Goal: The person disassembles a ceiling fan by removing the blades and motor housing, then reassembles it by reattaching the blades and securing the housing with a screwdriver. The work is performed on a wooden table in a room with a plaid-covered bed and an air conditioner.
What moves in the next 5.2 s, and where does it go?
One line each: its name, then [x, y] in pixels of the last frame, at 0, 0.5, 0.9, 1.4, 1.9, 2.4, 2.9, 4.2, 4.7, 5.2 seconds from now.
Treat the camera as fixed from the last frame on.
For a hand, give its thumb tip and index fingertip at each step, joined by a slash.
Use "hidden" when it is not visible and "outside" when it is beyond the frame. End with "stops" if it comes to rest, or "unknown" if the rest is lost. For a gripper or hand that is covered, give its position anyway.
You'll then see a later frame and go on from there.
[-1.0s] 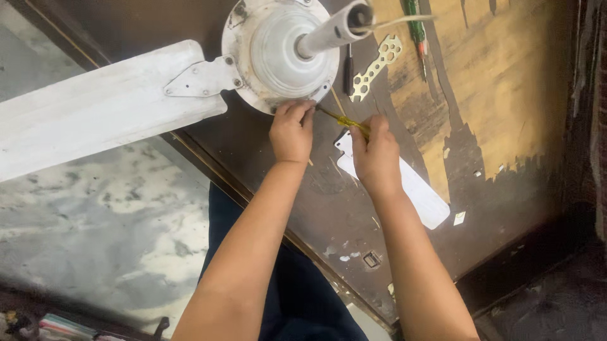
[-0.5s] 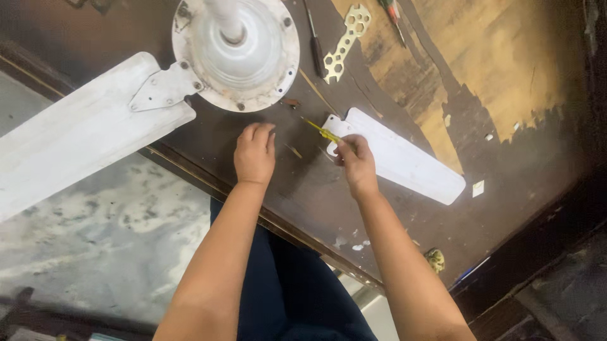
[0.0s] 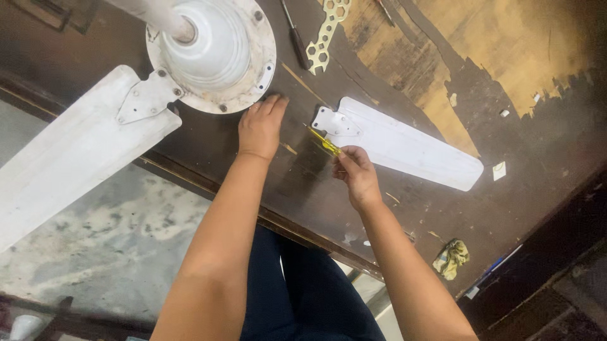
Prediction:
yellow-handled screwdriver: [328, 145] [344, 132] [375, 108] [358, 100] [341, 95] [324, 87] [315, 81] [314, 62] [309, 62] [304, 56]
small dark screw: hidden hidden hidden [332, 104] [310, 106] [300, 100] [293, 92] [290, 75] [287, 77] [280, 71]
left hand: [277, 114]/[284, 97] [287, 116]/[295, 104] [313, 115]/[323, 100] [328, 109]/[326, 98] [308, 114]/[304, 95] [296, 105]/[295, 96] [289, 92]/[283, 91] [281, 84]/[281, 78] [281, 84]/[279, 73] [279, 82]/[275, 72]
right hand: [341, 155]/[340, 153] [358, 145]/[355, 142] [384, 127]/[374, 111] [338, 117]/[343, 98] [320, 107]/[320, 104] [309, 99]/[309, 96] [299, 92]/[301, 88] [295, 82]/[300, 78] [290, 84]/[297, 82] [283, 76]/[290, 74]

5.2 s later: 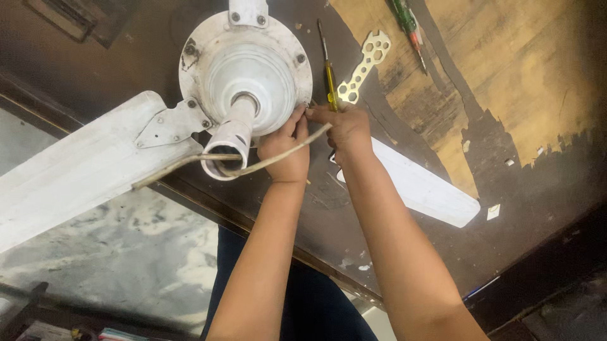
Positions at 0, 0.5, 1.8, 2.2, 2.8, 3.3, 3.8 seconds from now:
yellow-handled screwdriver: [333, 95] [328, 97] [337, 121] [337, 124] [330, 124] [327, 120] hidden
right hand: [310, 112]/[316, 110] [313, 112]/[312, 110] [347, 137]/[351, 118] [343, 136]/[343, 122] [331, 130]/[338, 125] [331, 127]/[342, 117] [328, 125]/[352, 133]

